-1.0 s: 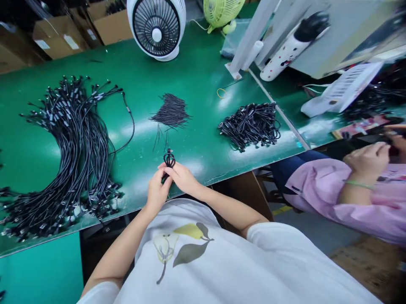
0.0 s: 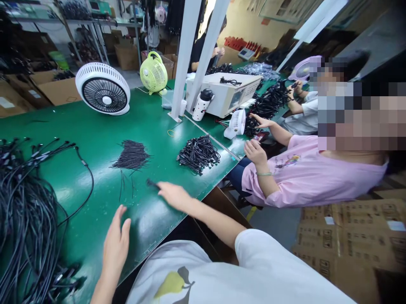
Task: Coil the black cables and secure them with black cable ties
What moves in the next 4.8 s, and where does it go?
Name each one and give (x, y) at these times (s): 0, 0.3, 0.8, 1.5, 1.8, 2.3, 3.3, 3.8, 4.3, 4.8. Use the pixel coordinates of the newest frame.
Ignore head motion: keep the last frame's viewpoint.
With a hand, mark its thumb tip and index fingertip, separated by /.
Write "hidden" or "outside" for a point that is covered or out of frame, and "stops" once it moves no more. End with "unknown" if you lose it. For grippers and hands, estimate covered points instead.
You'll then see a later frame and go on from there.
black cable: (88, 196) (88, 196) (88, 196) outside outside (73, 199) (82, 231) (83, 208) (92, 222) (115, 230)
left hand: (122, 220)/(119, 210) (56, 259)/(39, 254) (60, 257)/(44, 247) (27, 275)/(30, 261) outside/(7, 290) (59, 302)/(86, 273) outside outside outside (98, 262)/(111, 256)
right hand: (160, 192)/(160, 186) (191, 152)/(195, 148) (92, 212)/(86, 211) outside unknown

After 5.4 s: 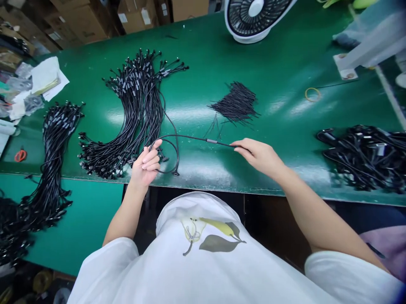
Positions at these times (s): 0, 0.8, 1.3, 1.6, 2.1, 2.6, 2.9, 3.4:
black cable: (174, 137) (181, 157) (196, 161) (198, 169) (203, 174) (213, 171) (214, 169) (199, 151)
left hand: (147, 145)/(157, 141) (181, 158)/(183, 163) (189, 163)/(189, 175) (195, 168)/(192, 180) (205, 172)/(205, 183) (212, 173)/(213, 182) (214, 173)/(211, 180) (204, 156)/(204, 161)
right hand: (236, 149)/(229, 147) (201, 176)/(199, 179) (200, 153)/(201, 160) (201, 154)/(198, 156) (217, 136)/(196, 154) (225, 136)/(211, 154) (222, 137)/(214, 148) (256, 129)/(263, 129)

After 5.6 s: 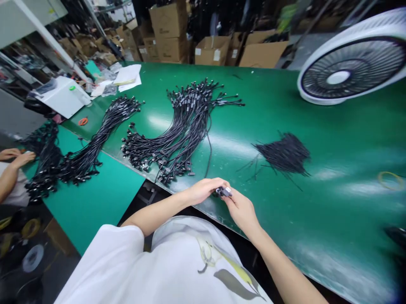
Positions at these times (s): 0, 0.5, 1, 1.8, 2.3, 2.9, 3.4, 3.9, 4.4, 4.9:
black cable: (221, 192) (216, 193) (256, 200) (254, 201) outside hidden hidden hidden hidden hidden
black cable: hidden hidden hidden hidden hidden hidden (184, 150) (181, 144) (184, 108) (201, 176)
left hand: (224, 182)/(231, 192) (226, 180)/(226, 190) (255, 218)/(272, 207) (262, 199)/(258, 192) (226, 188)/(226, 178) (215, 172)/(215, 165) (173, 159)/(175, 160) (160, 157)/(163, 158) (150, 153)/(155, 156) (197, 183)/(195, 190)
right hand: (223, 195)/(217, 196) (219, 193)/(219, 196) (255, 202)/(253, 207) (261, 212)/(261, 199) outside/(388, 262) (220, 165)/(218, 151) (202, 149)/(197, 144) (189, 134)/(184, 134) (219, 136)/(217, 133) (206, 171)/(210, 173)

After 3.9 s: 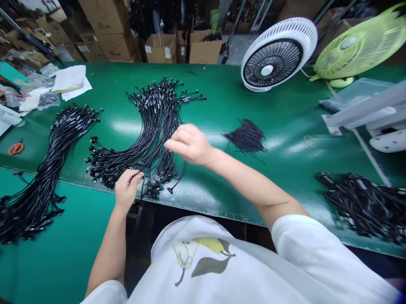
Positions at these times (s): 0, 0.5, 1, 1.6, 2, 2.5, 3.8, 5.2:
black cable: (162, 152) (157, 113) (192, 182) (205, 162) (225, 182) (233, 181) (246, 185) (228, 182)
left hand: (142, 172)/(145, 172) (129, 173)/(136, 173) (191, 191)/(190, 197) (172, 169)/(176, 163) (225, 188)/(222, 190) (226, 183)/(218, 195) (243, 191)/(237, 194) (233, 184)/(231, 186)
right hand: (169, 141)/(164, 141) (199, 137)/(195, 133) (196, 176)/(199, 176) (245, 182)/(237, 180) (233, 190)/(229, 187) (252, 170)/(238, 174) (261, 165)/(242, 171) (231, 192)/(226, 192)

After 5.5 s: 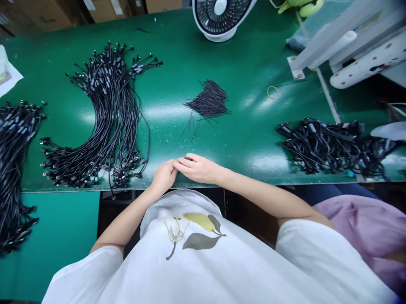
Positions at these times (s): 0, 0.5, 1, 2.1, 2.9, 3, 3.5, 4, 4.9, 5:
black cable: (186, 160) (184, 161) (182, 162) (175, 156) (192, 150) (195, 151) hidden hidden hidden hidden
left hand: (180, 168)/(181, 171) (182, 174)/(176, 179) (178, 159)/(180, 166) (175, 163)/(175, 160) (190, 162)/(187, 150) (195, 164)/(189, 149) (181, 167)/(181, 155) (127, 168)/(121, 160) (113, 179)/(120, 177) (113, 179)/(119, 177)
right hand: (183, 171)/(180, 171) (181, 176)/(184, 175) (181, 165)/(182, 167) (178, 150)/(181, 157) (196, 150)/(177, 157) (203, 154)/(182, 157) unknown

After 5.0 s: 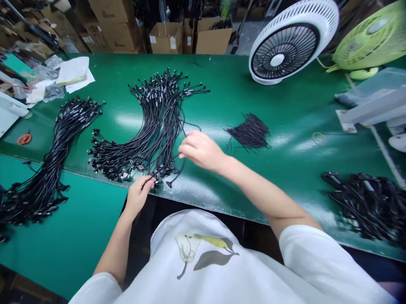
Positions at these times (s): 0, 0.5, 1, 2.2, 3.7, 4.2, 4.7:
black cable: (178, 155) (191, 133) (222, 132) (195, 157) (212, 174) (219, 181) (224, 180)
left hand: (152, 180)/(156, 180) (137, 166)/(138, 174) (135, 184)/(133, 185) (168, 157)/(176, 150) (214, 185)/(209, 187) (216, 188)/(210, 202) (224, 190)/(218, 184)
right hand: (177, 154)/(178, 154) (204, 123)/(204, 125) (273, 122)/(259, 118) (223, 178)/(220, 163) (220, 171)/(210, 168) (226, 166)/(222, 171) (245, 162)/(226, 165)

